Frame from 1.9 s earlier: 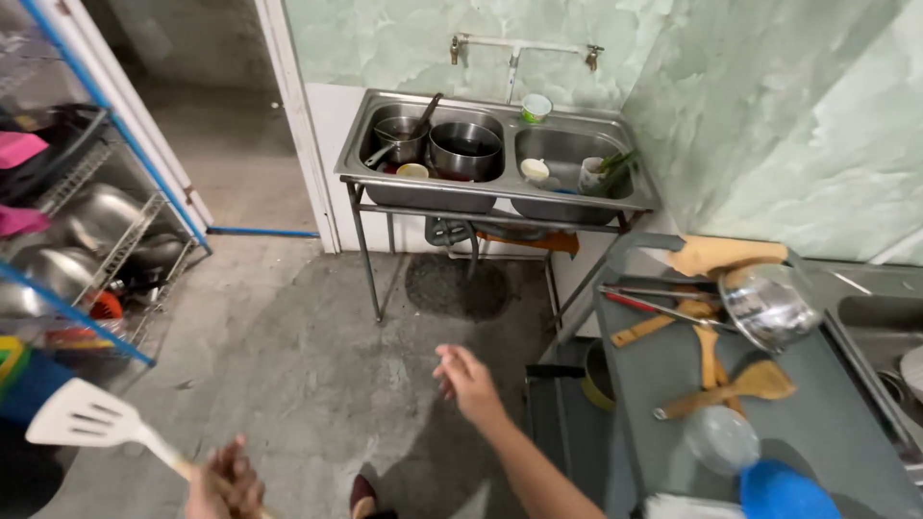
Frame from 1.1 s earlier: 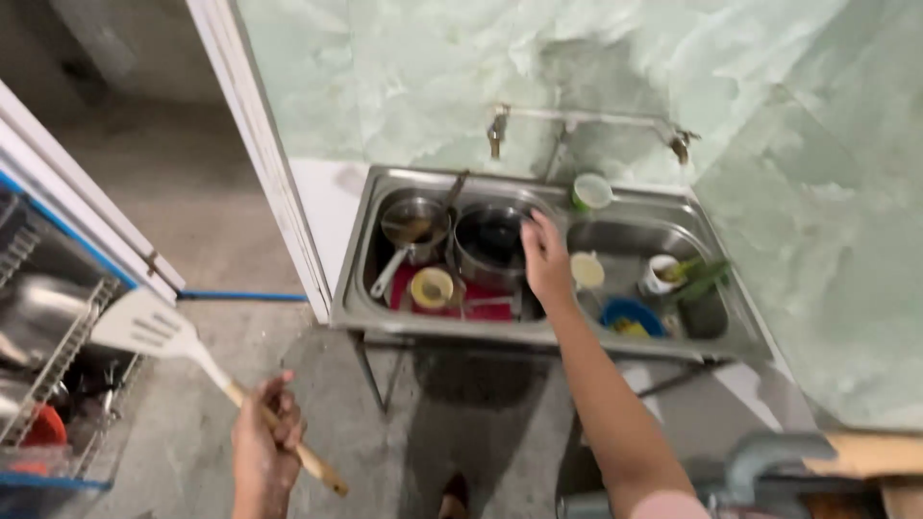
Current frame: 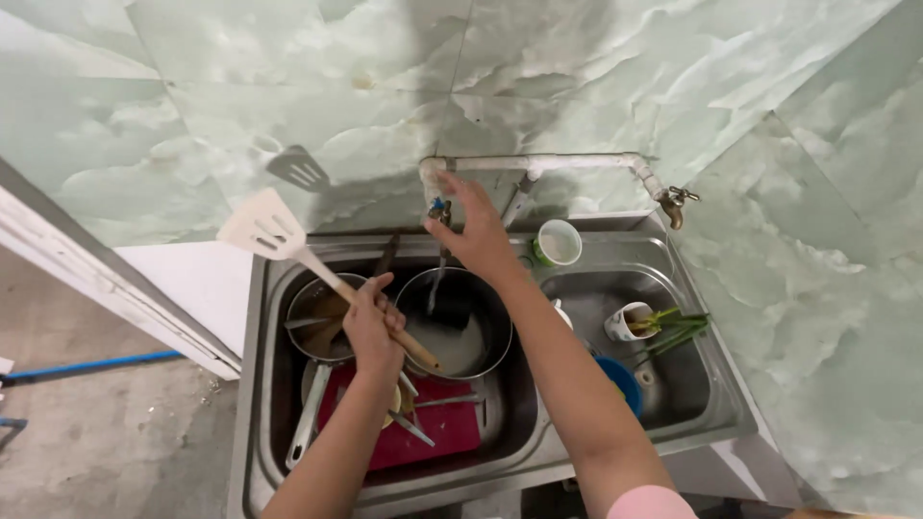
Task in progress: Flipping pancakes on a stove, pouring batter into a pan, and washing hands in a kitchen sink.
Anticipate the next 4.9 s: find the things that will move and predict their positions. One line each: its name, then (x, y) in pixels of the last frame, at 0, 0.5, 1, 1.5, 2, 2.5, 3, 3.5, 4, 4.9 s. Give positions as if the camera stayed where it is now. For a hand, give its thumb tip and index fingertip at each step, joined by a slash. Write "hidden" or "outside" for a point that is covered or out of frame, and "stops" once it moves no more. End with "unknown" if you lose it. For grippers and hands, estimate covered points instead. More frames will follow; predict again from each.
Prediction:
white slotted spatula with wooden handle: (329, 278) (391, 255) (412, 240) (414, 250) (406, 273) (386, 259) (404, 274) (405, 266) (403, 258) (513, 364)
left hand: (369, 282)/(386, 281) (428, 263)/(437, 260) (445, 250)/(451, 250) (438, 250)/(447, 249) (444, 274)/(447, 272) (409, 256)/(415, 254) (433, 267)/(443, 265) (432, 263)/(443, 270) (431, 260)/(429, 270) (468, 134)/(473, 130)
right hand: (429, 218)/(440, 172) (460, 255)/(459, 249) (445, 244)/(446, 256) (441, 272)/(444, 271) (444, 258)/(435, 277) (406, 287)/(409, 263) (478, 244)/(477, 235) (444, 186)/(450, 184) (442, 201)/(454, 200) (433, 257)/(447, 247)

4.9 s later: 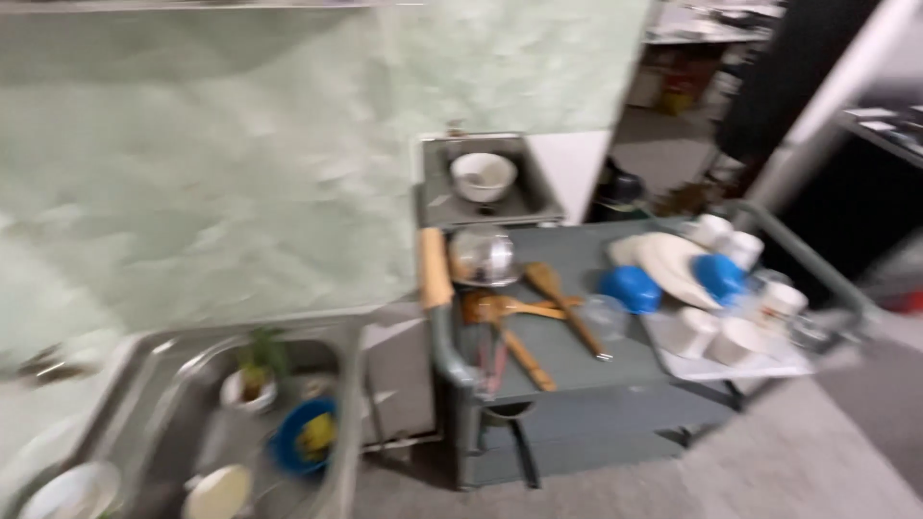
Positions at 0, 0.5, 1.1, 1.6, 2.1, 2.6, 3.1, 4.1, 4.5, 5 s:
white slotted spatula with wooden handle: (463, 470) (544, 400) outside outside outside outside outside outside outside outside
right hand: outside (597, 480)/(591, 469) outside outside outside outside outside outside outside outside/(922, 156)

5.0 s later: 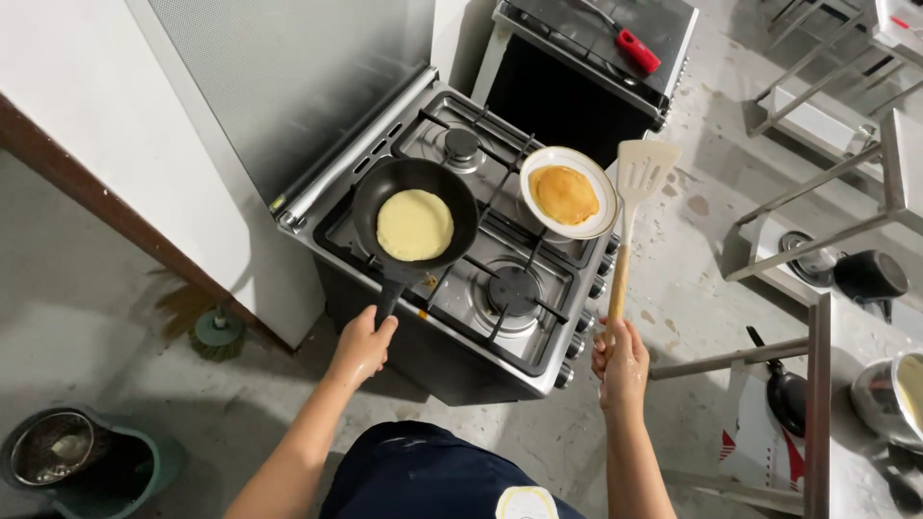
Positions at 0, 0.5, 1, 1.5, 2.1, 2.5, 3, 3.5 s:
white slotted spatula with wooden handle: (625, 248) (587, 222) (507, 197) (463, 173) (465, 160) (474, 184) (467, 209) (442, 238)
black frying pan: (415, 215) (400, 200) (395, 212) (392, 206) stops
round pancake: (415, 225) (397, 208) (394, 222) (388, 215) stops
left hand: (396, 318)/(387, 329) (382, 313)/(366, 322) (380, 317)/(372, 329) (380, 316)/(369, 329) (375, 316)/(363, 329) (373, 311)/(363, 323) (367, 303)/(361, 314) (361, 301)/(354, 312)
right hand: (620, 321)/(602, 322) (605, 294)/(607, 296) (556, 218)/(563, 208) (468, 161)/(481, 143) (495, 136)/(500, 120) (514, 154)/(515, 150) (516, 198)/(521, 197) (481, 249)/(484, 261)

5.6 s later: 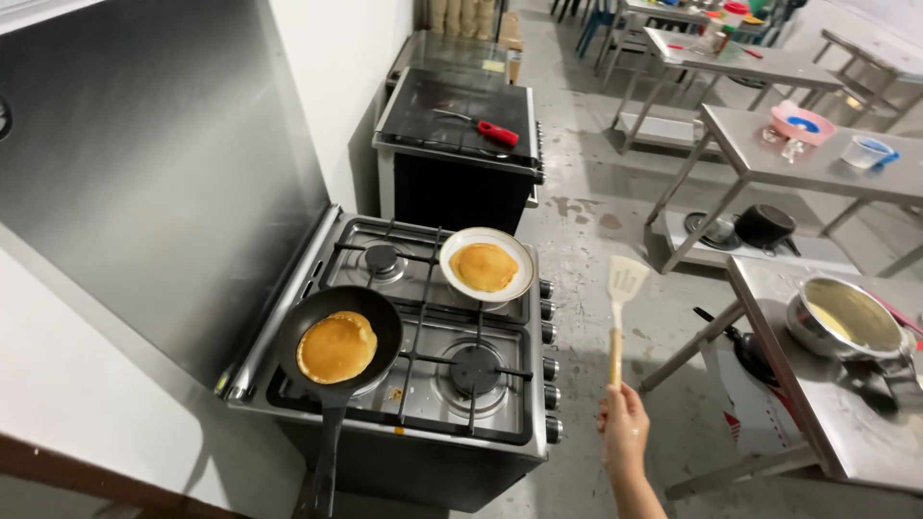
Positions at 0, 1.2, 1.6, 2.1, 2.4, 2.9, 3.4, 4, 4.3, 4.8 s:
white slotted spatula with wooden handle: (616, 332) (684, 313) (786, 352) (745, 350) (708, 343) (716, 357) (680, 362) (441, 344) (366, 370) (356, 361)
right hand: (613, 388)/(609, 382) (682, 380)/(675, 371) (788, 416)/(776, 408) (762, 416)/(747, 407) (734, 412)/(719, 402) (745, 423)/(730, 418) (712, 429)/(697, 423) (497, 392)/(492, 363) (418, 377)/(410, 366) (408, 366)/(401, 356)

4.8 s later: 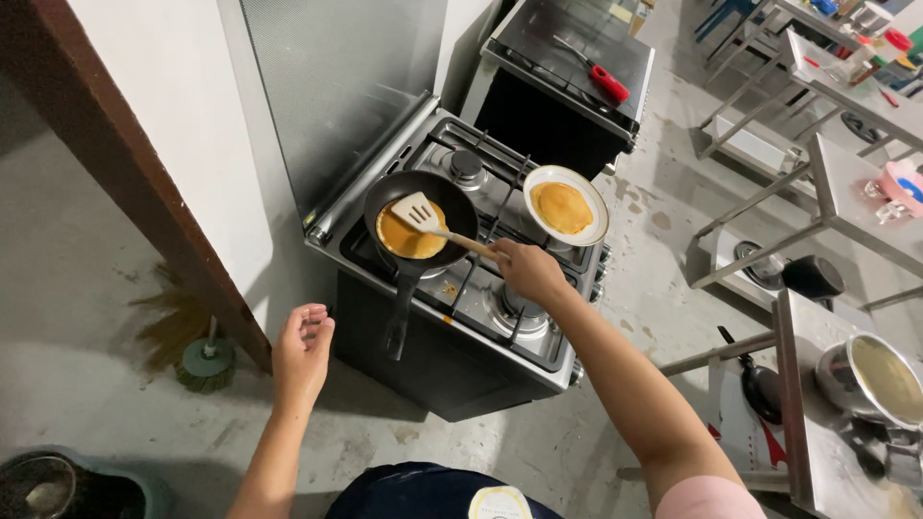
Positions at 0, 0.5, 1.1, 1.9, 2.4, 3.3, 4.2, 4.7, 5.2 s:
white slotted spatula with wooden handle: (454, 238) (455, 241) (457, 242) (460, 248) (461, 247) (464, 246) (500, 233) (472, 256) (446, 252)
left hand: (329, 321)/(321, 309) (347, 320)/(341, 311) (347, 321)/(341, 313) (350, 323)/(345, 314) (349, 325)/(342, 317) (348, 329)/(342, 322) (402, 336)/(383, 317) (404, 338)/(391, 314) (402, 338)/(391, 314)
right hand: (500, 259)/(493, 250) (499, 258)/(494, 251) (502, 263)/(496, 254) (502, 268)/(499, 263) (503, 268)/(499, 262) (506, 263)/(502, 257) (533, 218)/(530, 210) (517, 264)/(515, 261) (482, 280)/(489, 273)

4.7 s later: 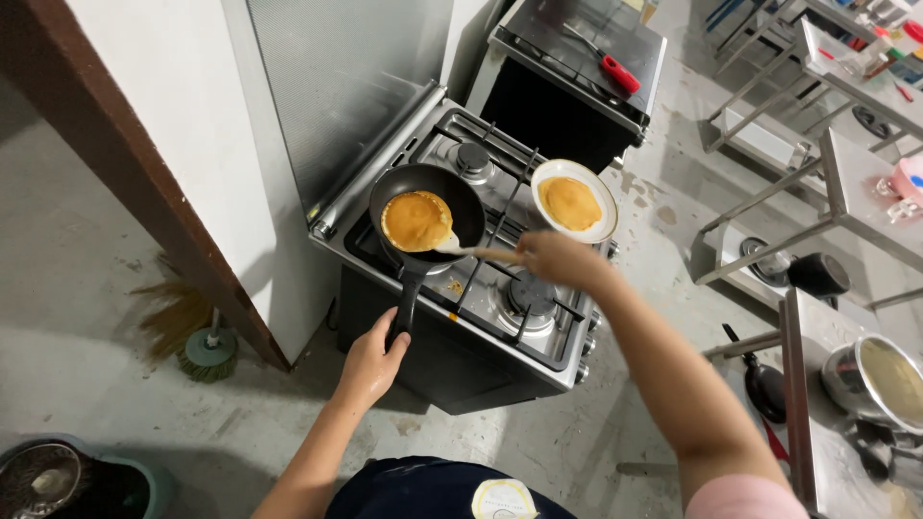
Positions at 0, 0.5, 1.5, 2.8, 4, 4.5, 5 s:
white slotted spatula with wooden handle: (477, 252) (451, 247) (472, 193) (512, 186) (492, 169) (505, 183) (484, 240)
round pancake: (417, 221) (408, 204) (413, 207) (429, 226) (429, 226) (429, 226) (397, 213)
left hand: (407, 334)/(394, 309) (405, 333)/(394, 308) (406, 330)/(390, 308) (403, 340)/(391, 317) (412, 340)/(417, 333) (411, 339)/(416, 334) (409, 339)/(410, 327)
right hand: (522, 261)/(521, 257) (486, 276)/(493, 269) (517, 161)/(523, 168) (535, 181)/(539, 181) (508, 152)/(516, 148) (534, 156)/(534, 158) (531, 245)/(522, 235)

